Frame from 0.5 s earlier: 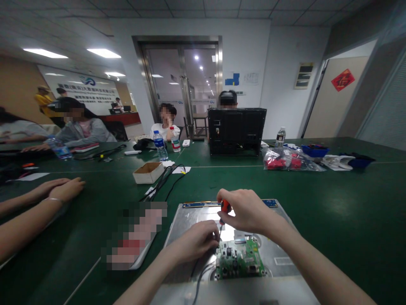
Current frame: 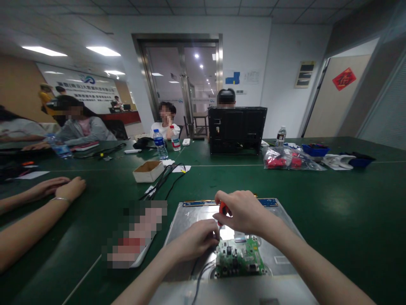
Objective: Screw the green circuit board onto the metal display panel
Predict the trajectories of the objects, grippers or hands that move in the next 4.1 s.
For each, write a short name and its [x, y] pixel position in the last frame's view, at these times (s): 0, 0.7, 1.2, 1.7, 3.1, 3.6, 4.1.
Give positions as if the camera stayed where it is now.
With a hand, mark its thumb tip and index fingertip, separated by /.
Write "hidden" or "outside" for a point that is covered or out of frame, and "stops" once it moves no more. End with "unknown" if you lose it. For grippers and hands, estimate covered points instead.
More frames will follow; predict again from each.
orange and black screwdriver: [223, 211] [234, 197] [269, 199] [277, 203] [282, 202] [285, 202] [288, 203]
right hand: [216, 215]/[217, 206] [228, 200]/[230, 192] [262, 202]/[268, 201] [268, 198]/[275, 202] [272, 199]/[279, 200] [272, 199]/[281, 201] [283, 192]/[286, 199]

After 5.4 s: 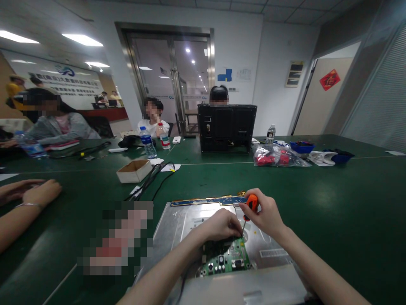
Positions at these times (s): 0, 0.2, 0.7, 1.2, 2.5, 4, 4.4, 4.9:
right hand: [239, 202]/[244, 202] [241, 202]/[245, 200] [243, 211]/[240, 198] [244, 207]/[241, 195] [245, 209]/[239, 196] [244, 208]/[236, 196] [241, 207]/[239, 199] [245, 206]/[238, 196]

